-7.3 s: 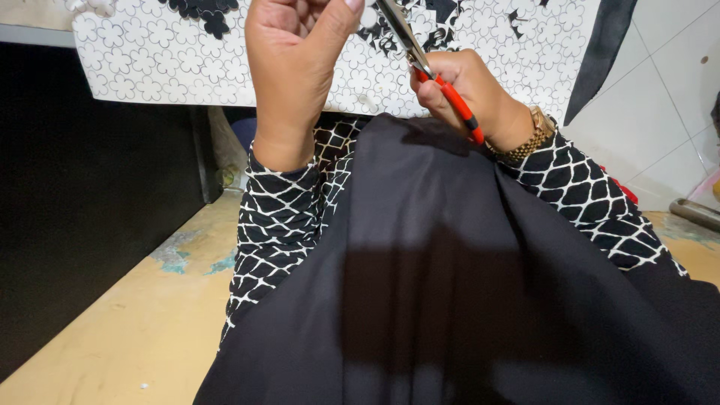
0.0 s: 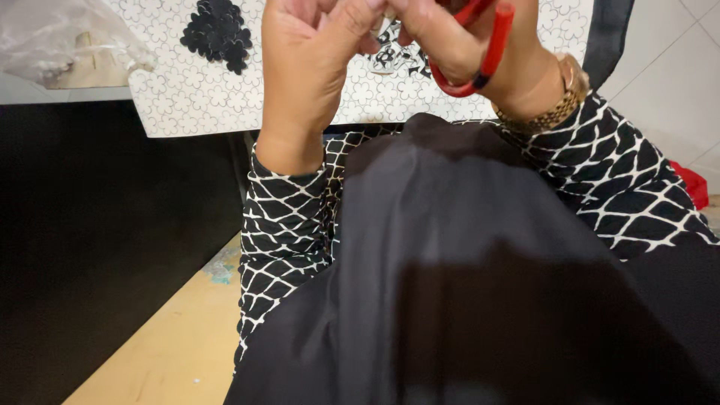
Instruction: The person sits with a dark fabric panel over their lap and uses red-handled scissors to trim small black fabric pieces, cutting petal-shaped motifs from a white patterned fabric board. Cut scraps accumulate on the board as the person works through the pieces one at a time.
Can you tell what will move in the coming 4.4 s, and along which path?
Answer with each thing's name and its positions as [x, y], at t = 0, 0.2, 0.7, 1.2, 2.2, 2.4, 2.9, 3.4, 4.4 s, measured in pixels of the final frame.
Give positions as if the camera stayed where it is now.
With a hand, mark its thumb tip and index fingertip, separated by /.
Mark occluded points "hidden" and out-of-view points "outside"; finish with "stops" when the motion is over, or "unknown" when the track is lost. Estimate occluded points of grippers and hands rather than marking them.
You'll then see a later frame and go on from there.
red-handled scissors: [478, 34] [481, 45] [444, 74] [437, 75] [433, 72] [432, 72] [433, 71] [431, 73] [434, 79]
small white flower-shaped fabric piece: [381, 6] [391, 21] [391, 5] [385, 11] [375, 7] [370, 6] [367, 3] [373, 8] [374, 16]
left hand: outside/[368, 2] [376, 7]/outside [375, 2]/[372, 3] [383, 8]/[375, 8] [376, 7]/[366, 13] [372, 7]/[362, 9] outside [362, 6]/outside [371, 15]/[361, 16]
right hand: [407, 0]/[401, 6] [412, 15]/[424, 19] [413, 113]/[414, 73] [415, 106]/[411, 78] [425, 97]/[421, 91] [422, 96]/[423, 94] [419, 88]/[427, 93] [418, 93]/[424, 93] [425, 97]/[426, 97]

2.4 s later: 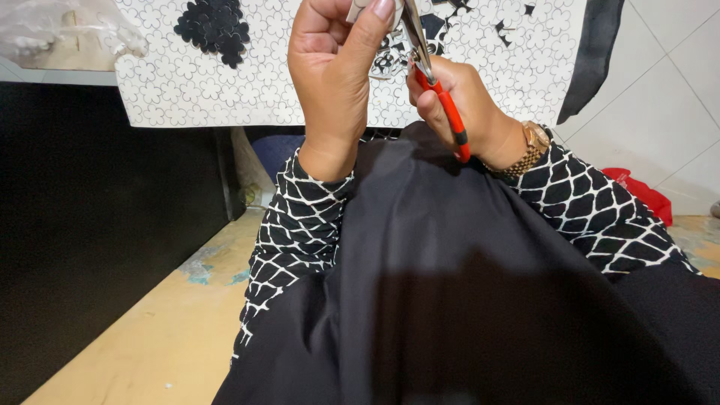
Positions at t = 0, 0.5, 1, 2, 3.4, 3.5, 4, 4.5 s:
red-handled scissors: [432, 80] [432, 79] [431, 81] [434, 87] [436, 95] stops
small white flower-shaped fabric piece: [377, 10] [374, 7] [379, 13] [381, 20] [386, 32] stops
left hand: [380, 11]/[369, 13] [371, 4]/outside [369, 9]/outside [378, 19]/[368, 19] [370, 28]/[365, 32] [371, 29]/[364, 33] [375, 33]/[365, 30] [375, 34]/[363, 32]

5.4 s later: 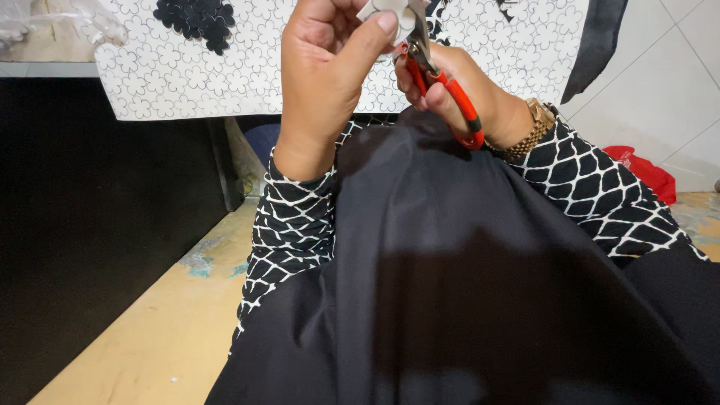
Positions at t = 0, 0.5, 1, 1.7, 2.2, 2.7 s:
small white flower-shaped fabric piece: [390, 16] [405, 16] [403, 12] [391, 13] [375, 13] [359, 14]
left hand: [386, 16]/[377, 9] [392, 19]/[386, 15] [393, 18]/[385, 19] [370, 9]/[367, 9] [358, 2]/[355, 8] outside/[345, 5]
right hand: [434, 97]/[403, 82] [440, 94]/[408, 88] [433, 86]/[417, 86] [430, 90]/[423, 89] [421, 87]/[422, 91] [415, 85]/[421, 91]

